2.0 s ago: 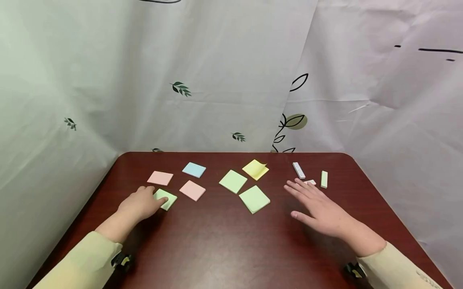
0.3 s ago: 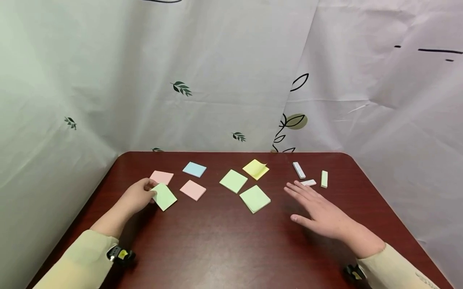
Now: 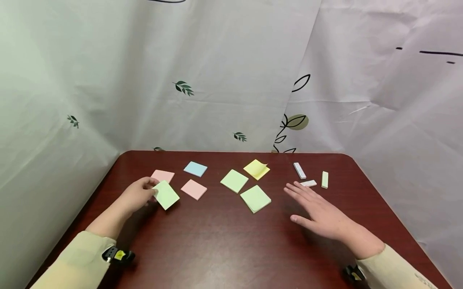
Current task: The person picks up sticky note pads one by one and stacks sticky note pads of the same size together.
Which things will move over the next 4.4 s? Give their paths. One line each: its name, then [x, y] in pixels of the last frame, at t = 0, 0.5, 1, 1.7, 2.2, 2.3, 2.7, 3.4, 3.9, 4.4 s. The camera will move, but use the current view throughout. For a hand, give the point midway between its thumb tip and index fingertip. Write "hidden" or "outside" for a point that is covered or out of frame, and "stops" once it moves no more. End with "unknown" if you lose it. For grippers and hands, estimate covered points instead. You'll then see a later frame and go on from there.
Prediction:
small green rectangular sticky note pad: [166, 195] [178, 212] [189, 222] [194, 225] stops
left hand: [152, 189] [168, 205] [183, 219] [189, 223] [191, 223] [191, 223] [192, 219] [194, 237] stops

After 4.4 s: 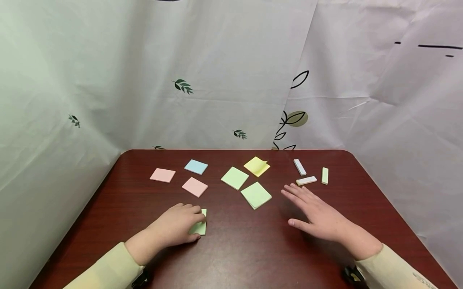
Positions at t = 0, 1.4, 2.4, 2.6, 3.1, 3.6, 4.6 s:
left hand: [195, 232] [194, 230] [193, 229] [190, 227] [174, 213] [169, 213] unknown
right hand: [284, 208] [283, 210] [264, 209] [250, 214] [218, 226] [205, 229] [201, 229]

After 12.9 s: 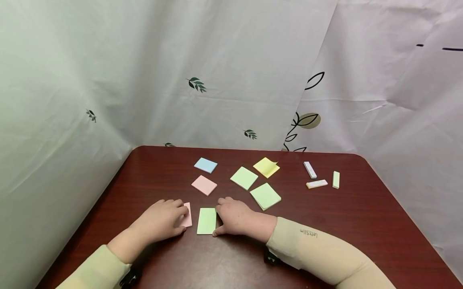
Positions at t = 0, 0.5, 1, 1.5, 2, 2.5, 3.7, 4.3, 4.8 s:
pink rectangular sticky note pad: [182, 216] [182, 216] [182, 216] [182, 216] [183, 216] [182, 215] [198, 216] [205, 221] [205, 220]
left hand: [179, 226] [178, 225] [179, 225] [180, 225] [176, 216] [177, 217] [192, 211] [196, 215] [196, 215]

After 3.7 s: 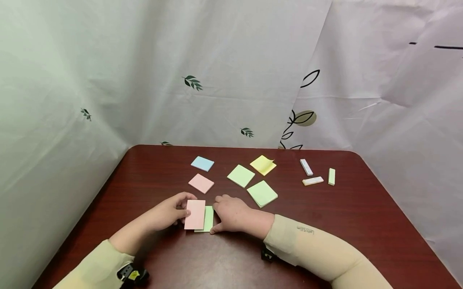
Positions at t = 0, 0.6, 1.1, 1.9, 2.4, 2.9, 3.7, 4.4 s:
pink rectangular sticky note pad: [195, 214] [202, 219] stops
left hand: [189, 209] [193, 213] [193, 213] [194, 213] [195, 213] [197, 214] stops

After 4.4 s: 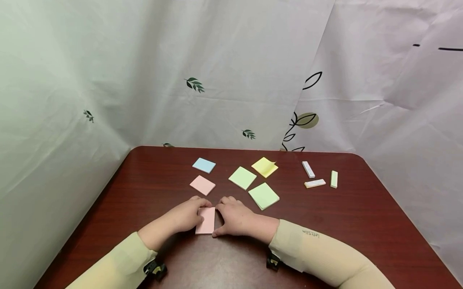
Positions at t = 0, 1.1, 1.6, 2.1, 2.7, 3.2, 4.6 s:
left hand: [201, 215] [201, 216] [201, 212] [197, 186] [195, 183] [196, 186] [187, 174]

